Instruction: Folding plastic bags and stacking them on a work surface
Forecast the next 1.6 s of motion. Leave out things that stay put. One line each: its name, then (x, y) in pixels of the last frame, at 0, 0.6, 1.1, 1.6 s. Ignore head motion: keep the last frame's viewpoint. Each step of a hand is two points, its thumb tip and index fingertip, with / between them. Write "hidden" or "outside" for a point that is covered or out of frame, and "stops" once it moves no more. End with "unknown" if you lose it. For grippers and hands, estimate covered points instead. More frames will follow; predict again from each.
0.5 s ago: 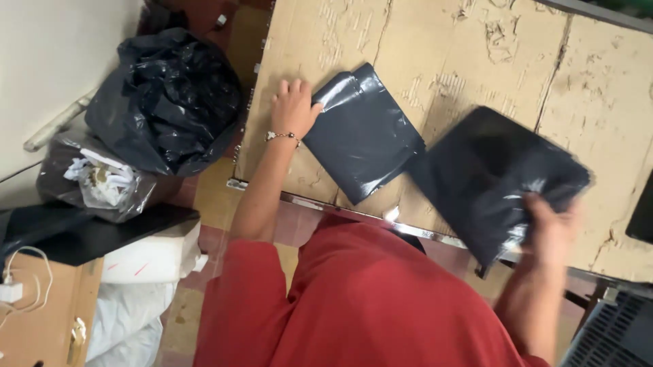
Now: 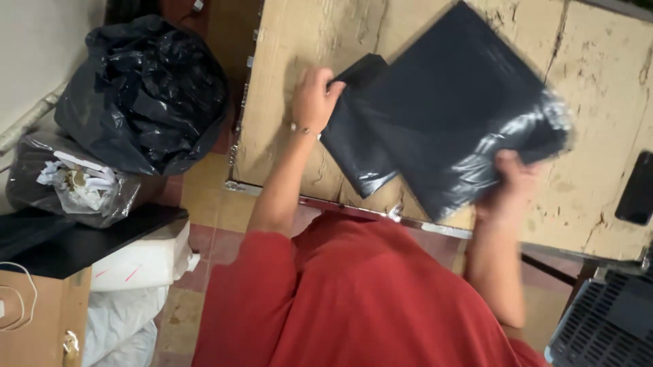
folded black plastic bag: (457, 112) (376, 124) (375, 131) (375, 131)
left hand: (331, 82)/(327, 78) (337, 98)/(329, 78) (372, 123)/(367, 88) (415, 188)/(448, 141)
right hand: (494, 153)/(523, 132) (391, 168)/(426, 142) (438, 177)/(406, 144) (451, 185)/(467, 136)

